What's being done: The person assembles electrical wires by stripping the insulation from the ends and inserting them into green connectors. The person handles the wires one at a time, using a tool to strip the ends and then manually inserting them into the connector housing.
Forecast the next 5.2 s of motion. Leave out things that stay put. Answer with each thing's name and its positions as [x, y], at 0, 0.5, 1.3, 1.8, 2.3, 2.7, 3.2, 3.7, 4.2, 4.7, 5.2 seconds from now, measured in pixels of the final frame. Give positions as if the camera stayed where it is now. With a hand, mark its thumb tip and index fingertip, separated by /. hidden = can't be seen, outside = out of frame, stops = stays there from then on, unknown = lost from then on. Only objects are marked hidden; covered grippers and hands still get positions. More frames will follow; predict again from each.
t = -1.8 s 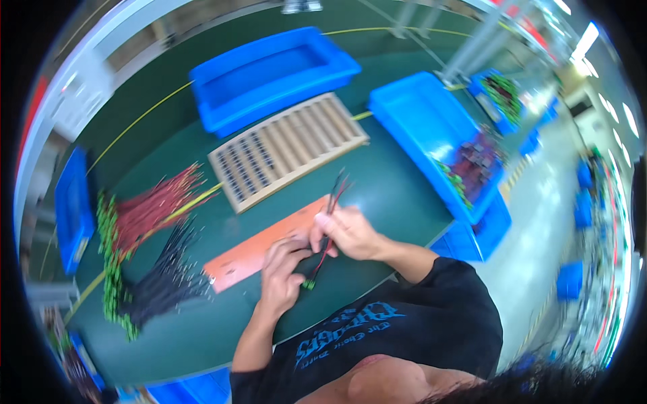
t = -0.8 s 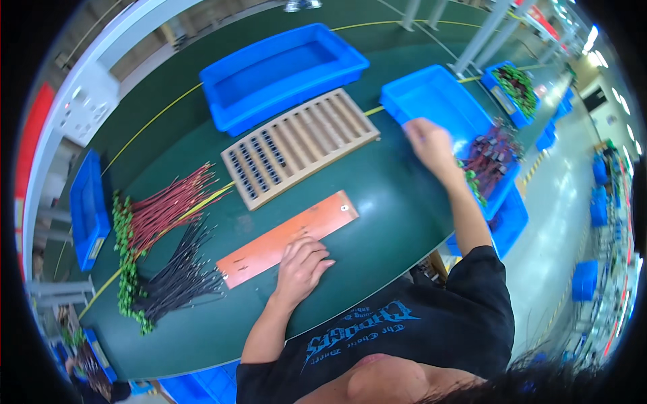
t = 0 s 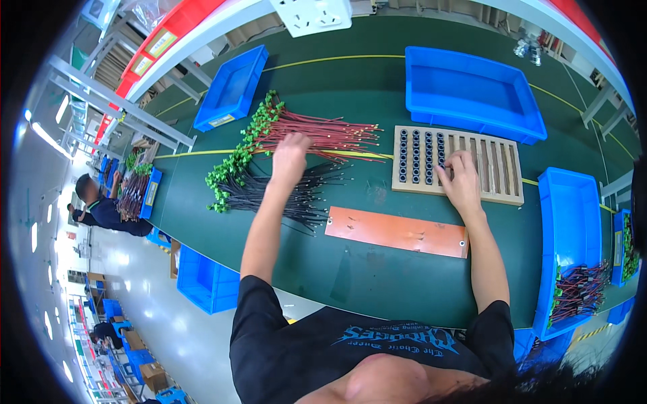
red wire with green connector: hidden [303, 119] [248, 184] [210, 170] [195, 161] [367, 193] [397, 217] [397, 227] [386, 224] [388, 224] [400, 224]
black wire with green connector: hidden hidden [255, 193] [219, 182] [202, 174] [369, 193] [396, 219] [395, 229] [386, 226] [387, 227] [399, 225]
black cylindrical ferrite core: [443, 170] [444, 167] [444, 168] [446, 169] [449, 162] [429, 203] [449, 228] [457, 236] [452, 224] [453, 230] [468, 216]
left hand: [304, 152]/[312, 142] [304, 123]/[305, 121] [252, 201]/[253, 197] [202, 165]/[203, 161] [190, 146]/[192, 141] [383, 191]/[391, 181] [441, 226]/[429, 223] [442, 234]/[431, 238] [433, 229]/[431, 232] [432, 230]/[427, 233] [417, 228]/[416, 224]
right hand: [440, 169]/[449, 165] [441, 167]/[451, 164] [442, 166]/[451, 163] [443, 165]/[452, 163] [456, 160]/[457, 155] [439, 201]/[433, 179] [465, 212]/[452, 208] [472, 221]/[459, 207] [461, 222]/[453, 215] [448, 226]/[445, 217] [478, 213]/[471, 206]

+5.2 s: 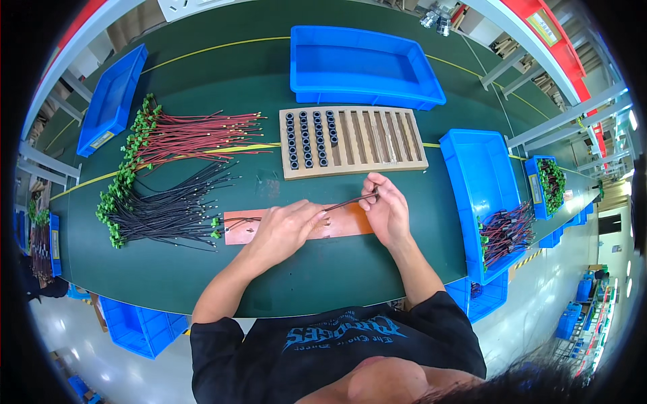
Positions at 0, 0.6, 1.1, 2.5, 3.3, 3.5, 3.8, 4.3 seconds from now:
red wire with green connector: [301, 215] [307, 216] [308, 215] [323, 219] [325, 219] [329, 220] [330, 219] [339, 220]
black wire with green connector: [301, 216] [307, 217] [308, 216] [325, 219] [319, 225] [317, 226] [320, 226] [324, 225]
black cylindrical ferrite core: [374, 192] [376, 186] [375, 184] [297, 223] stops
left hand: [321, 216]/[319, 212] [322, 219]/[320, 215] [319, 214]/[316, 212] [250, 239]/[249, 221] [234, 222]/[234, 203] [237, 228]/[236, 203] [241, 228]/[241, 203] [240, 224]/[241, 201]
right hand: [383, 186]/[374, 181] [387, 180]/[375, 175] [385, 181]/[377, 174] [298, 223]/[288, 219] stops

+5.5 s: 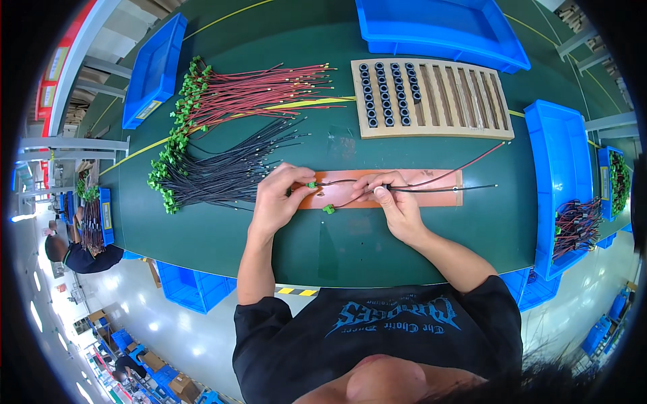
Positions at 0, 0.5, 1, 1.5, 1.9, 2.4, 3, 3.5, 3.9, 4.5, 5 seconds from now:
red wire with green connector: [420, 185] [416, 180] [409, 183] [399, 187] [407, 186] [411, 187] [339, 178] [364, 182] [397, 165] [402, 181] [406, 186]
black wire with green connector: [404, 190] [405, 187] [402, 186] [403, 185] [407, 185] [408, 182] [341, 181] [364, 177] [397, 167] [403, 183] [408, 188]
black cylindrical ferrite core: [382, 188] [381, 187] [380, 188] [378, 188] [378, 188] [367, 188] [362, 185] [384, 178] [402, 172] [409, 172] [412, 168]
left hand: [310, 187]/[312, 172] [314, 198]/[304, 180] [327, 214]/[323, 203] [307, 201]/[308, 192] [312, 196]/[314, 180] [355, 229]/[376, 210] [301, 155]/[307, 141] [359, 166]/[362, 158] [379, 173]/[378, 167] [387, 184]/[390, 179] [385, 191]/[386, 188]
right hand: [377, 189]/[370, 186] [377, 186]/[368, 185] [376, 186]/[369, 185] [375, 186]/[368, 186] [374, 188]/[366, 187] [357, 191]/[353, 187] [356, 189]/[352, 179] [382, 198]/[384, 184] [411, 171]/[406, 163] [418, 170]/[420, 165] [420, 168]/[426, 166]

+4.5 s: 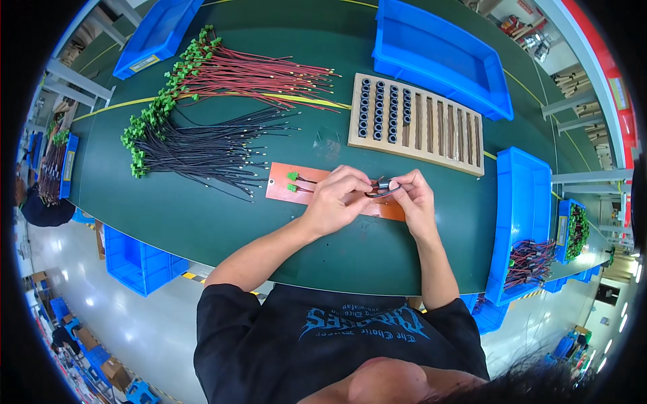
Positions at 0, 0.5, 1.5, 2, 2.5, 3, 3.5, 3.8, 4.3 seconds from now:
red wire with green connector: [376, 193] [380, 198] [378, 190] [375, 186] [374, 188] [368, 179] [368, 189] stops
black wire with green connector: [377, 195] [381, 200] [379, 192] [375, 188] [374, 189] [369, 177] [368, 187] stops
black cylindrical ferrite core: [384, 186] [388, 183] [385, 186] [382, 185] [380, 187] [375, 185] [374, 194] stops
left hand: [362, 193]/[366, 189] [359, 198]/[362, 196] [363, 195]/[363, 191] [355, 186]/[358, 185] [364, 193]/[359, 190] [365, 192]/[356, 188] [364, 199]/[354, 197] [367, 202]/[357, 197] [365, 203]/[360, 192]
right hand: [392, 186]/[395, 183] [396, 184]/[401, 183] [392, 188]/[397, 185] [389, 189]/[393, 186] [387, 190]/[391, 187] [385, 192]/[384, 179] stops

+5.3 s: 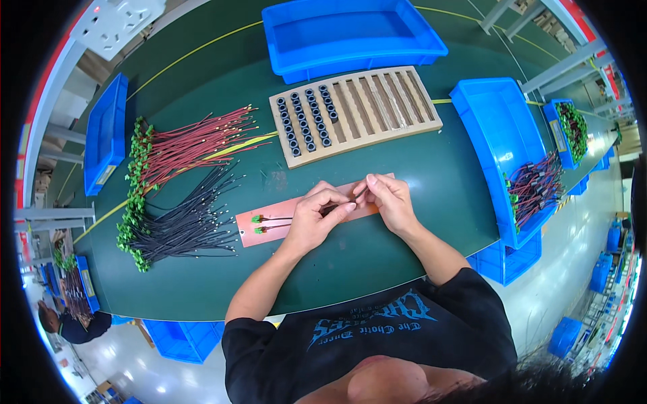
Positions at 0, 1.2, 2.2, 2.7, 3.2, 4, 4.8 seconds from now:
red wire with green connector: [339, 205] [331, 204] [324, 211] stops
black wire with green connector: [339, 203] [331, 202] [324, 209] stops
black cylindrical ferrite core: [347, 203] [338, 202] [334, 206] stops
left hand: [348, 204]/[347, 204] [340, 201]/[343, 197] [321, 212]/[323, 204] [336, 214]/[328, 211] [332, 215]/[323, 215] [333, 212]/[326, 199] [336, 214]/[332, 199]
right hand: [372, 178]/[354, 192] [353, 194]/[351, 199] [352, 194]/[361, 196] [359, 196]/[368, 198] [365, 195]/[372, 197] [371, 188]/[383, 194] [364, 194]/[372, 194]

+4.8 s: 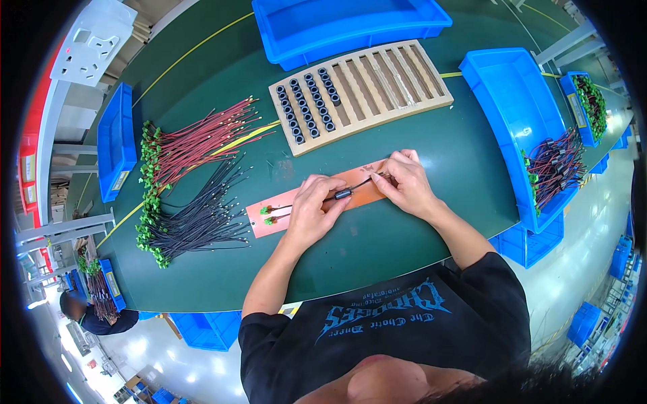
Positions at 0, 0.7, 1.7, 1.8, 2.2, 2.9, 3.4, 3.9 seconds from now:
left hand: [347, 200]/[341, 185] [343, 201]/[334, 186] [343, 198]/[337, 184] [345, 198]/[339, 183] [372, 181]/[370, 174] [377, 171]/[376, 171] [343, 200]/[343, 185] [343, 202]/[341, 186]
right hand: [375, 177]/[383, 177] [377, 176]/[379, 175] [386, 170]/[394, 174] [386, 170]/[394, 174] [385, 170]/[394, 174] [384, 164]/[395, 169] [386, 162]/[399, 168] [393, 169]/[405, 174]

